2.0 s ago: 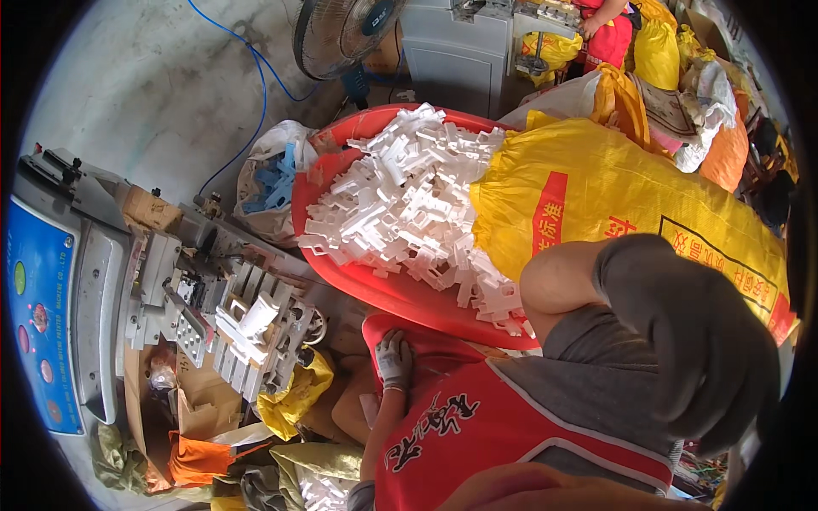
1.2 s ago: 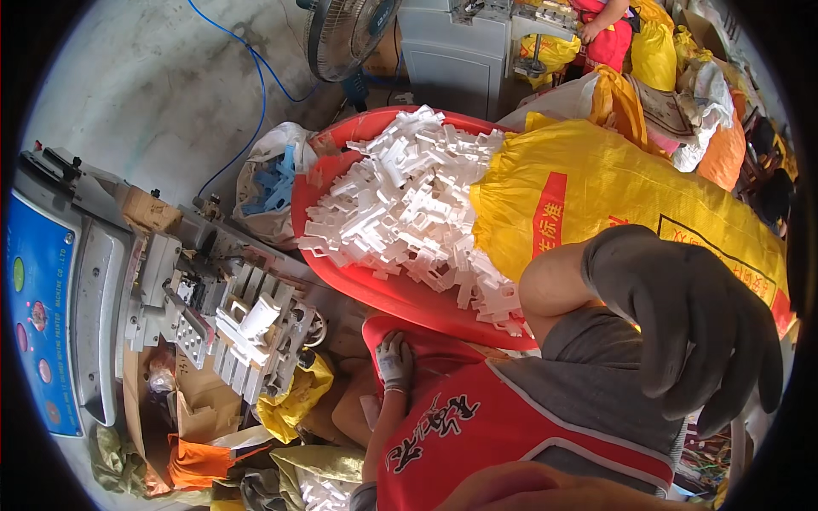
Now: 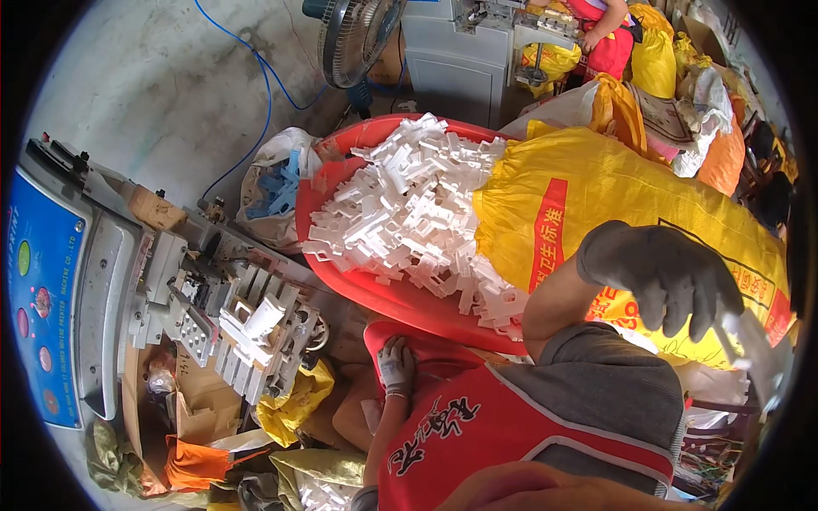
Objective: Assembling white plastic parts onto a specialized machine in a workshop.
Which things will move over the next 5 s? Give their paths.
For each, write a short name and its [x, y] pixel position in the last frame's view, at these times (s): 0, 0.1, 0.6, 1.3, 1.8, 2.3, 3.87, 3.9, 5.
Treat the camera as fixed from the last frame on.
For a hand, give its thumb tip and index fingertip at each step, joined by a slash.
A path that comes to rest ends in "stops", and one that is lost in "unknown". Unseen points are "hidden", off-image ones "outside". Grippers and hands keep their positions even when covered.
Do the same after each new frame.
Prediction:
white plastic toy gun shell: [754, 355] [721, 395] [682, 409] [681, 422] hidden hidden [692, 415] stops
right hand: [713, 321]/[736, 330] [698, 338]/[720, 352] [665, 359]/[680, 381] [671, 377]/[685, 401] unknown

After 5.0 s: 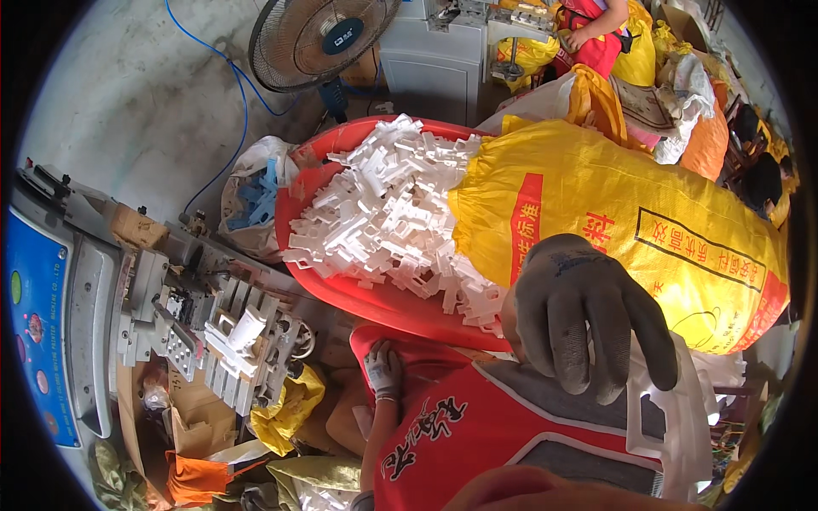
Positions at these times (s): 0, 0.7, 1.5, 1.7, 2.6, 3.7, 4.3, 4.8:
white plastic toy gun shell: [676, 419] [671, 409] [666, 397] [609, 336] [323, 270] [531, 49] [454, 132] [430, 166]

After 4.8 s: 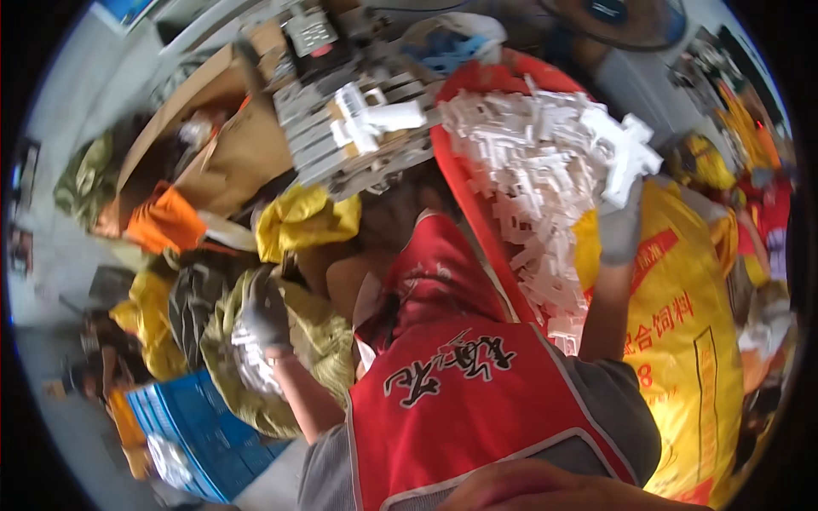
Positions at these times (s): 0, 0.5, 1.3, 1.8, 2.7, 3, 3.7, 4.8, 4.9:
white plastic toy gun shell: [376, 118] [368, 122] [243, 276] [271, 357] hidden hidden hidden hidden hidden
white plastic toy gun shell: [622, 151] [522, 138] [357, 123] [360, 125] [360, 125] [360, 125] [360, 125] [242, 324] hidden
white plastic toy gun shell: hidden hidden hidden hidden [509, 216] [451, 277] [487, 205] [369, 123] [369, 123]
left hand: [268, 282]/[265, 269] [338, 144]/[329, 124] [254, 311]/[243, 302] [246, 374]/[233, 365] [380, 263]/[375, 245] [419, 274]/[420, 264] [328, 179]/[321, 160] [243, 351]/[232, 347] [232, 365]/[222, 360]
right hand: [644, 183]/[628, 161] [542, 169]/[527, 149] [400, 128]/[379, 105] [542, 171]/[539, 158] [522, 206]/[518, 199] [465, 250]/[449, 242] [515, 225]/[488, 218] [484, 105]/[473, 81] [544, 133]/[538, 116]

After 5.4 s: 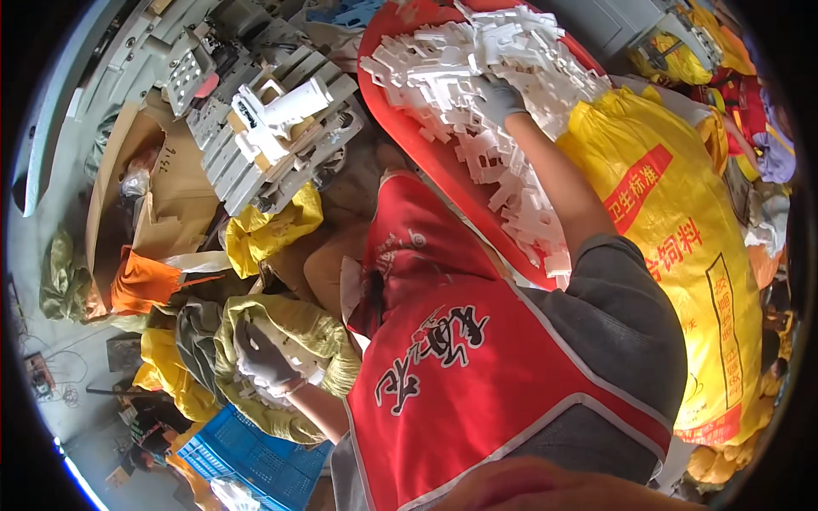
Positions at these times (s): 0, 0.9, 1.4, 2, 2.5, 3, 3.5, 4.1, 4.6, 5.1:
white plastic toy gun shell: [279, 112] [279, 112] [194, 220] [277, 229] hidden hidden hidden hidden [287, 226] [287, 226]
white plastic toy gun shell: hidden hidden hidden hidden hidden [488, 138] [493, 138] [466, 110] [281, 107] [274, 117]
left hand: [248, 326]/[240, 318] [253, 163]/[237, 143] [211, 251]/[192, 247] [271, 237]/[261, 238] [250, 233]/[246, 229] [248, 255]/[246, 248] [281, 268]/[282, 261] [336, 276]/[333, 269] stops
right hand: [479, 92]/[476, 78] [467, 91]/[441, 85] [480, 107]/[457, 106] [501, 132]/[482, 127] [491, 122]/[470, 114] [508, 149]/[485, 135] [513, 155]/[500, 134] [488, 124]/[485, 102] [329, 99]/[305, 81] [398, 104]/[389, 77]

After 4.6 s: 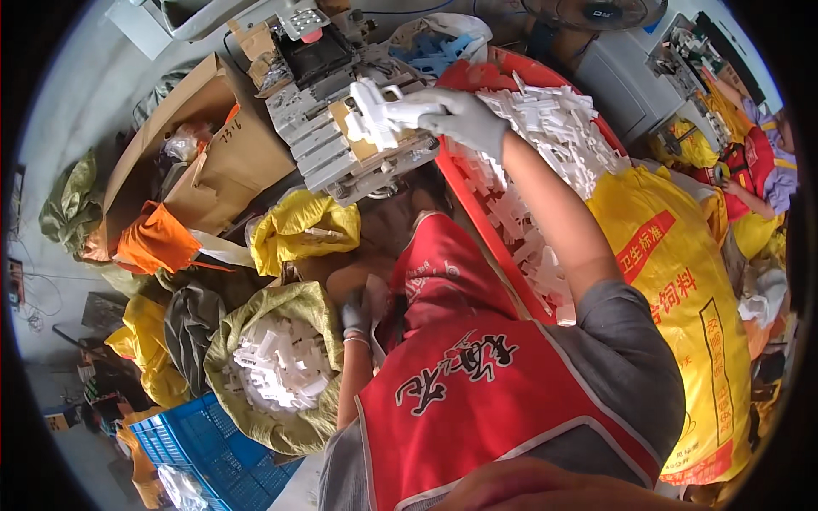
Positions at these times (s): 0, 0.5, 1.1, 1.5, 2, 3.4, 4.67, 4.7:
white plastic toy gun shell: hidden hidden hidden [523, 215] [506, 248] [475, 241] [445, 234] [446, 233]
left hand: [366, 291]/[364, 286] [362, 291]/[358, 286] [361, 291]/[356, 286] [400, 261]/[400, 252] [479, 261]/[479, 260] [372, 275]/[372, 268] [193, 313]/[192, 311] [191, 316]/[189, 313]
right hand: [425, 121]/[408, 100] [469, 145]/[467, 122] [513, 233]/[506, 226] [528, 196]/[526, 181] [523, 244]/[532, 220] [501, 251]/[475, 248] [467, 244]/[452, 241] [467, 243]/[452, 239]

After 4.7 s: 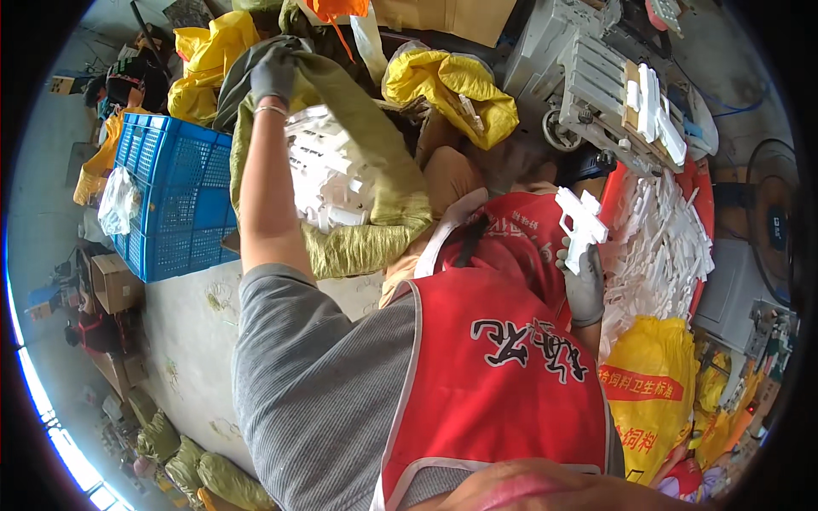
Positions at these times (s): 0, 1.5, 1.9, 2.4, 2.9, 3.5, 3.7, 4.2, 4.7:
white plastic toy gun shell: [654, 112] [654, 112] [649, 97] [450, 54] [434, 91] hidden hidden hidden hidden
white plastic toy gun shell: [580, 224] [612, 226] [680, 225] [673, 235] [662, 251] [670, 140] [647, 107] [641, 113] [641, 113]
olive green woven sack of white parts: [332, 166] [309, 162] stops
left hand: [295, 57]/[294, 54] [616, 101]/[624, 80] [604, 83]/[609, 68] [430, 68]/[422, 57] [429, 94]/[424, 85] [450, 85]/[445, 75] [450, 91]/[446, 82] [456, 99]/[456, 91] [472, 154]/[474, 146]
right hand: [588, 248]/[577, 232] [610, 257]/[616, 235] [670, 254]/[673, 232] [663, 261]/[665, 242] [648, 282]/[653, 269] [676, 192]/[690, 164] [663, 150]/[671, 119] [685, 198]/[694, 180] [602, 254]/[602, 248]

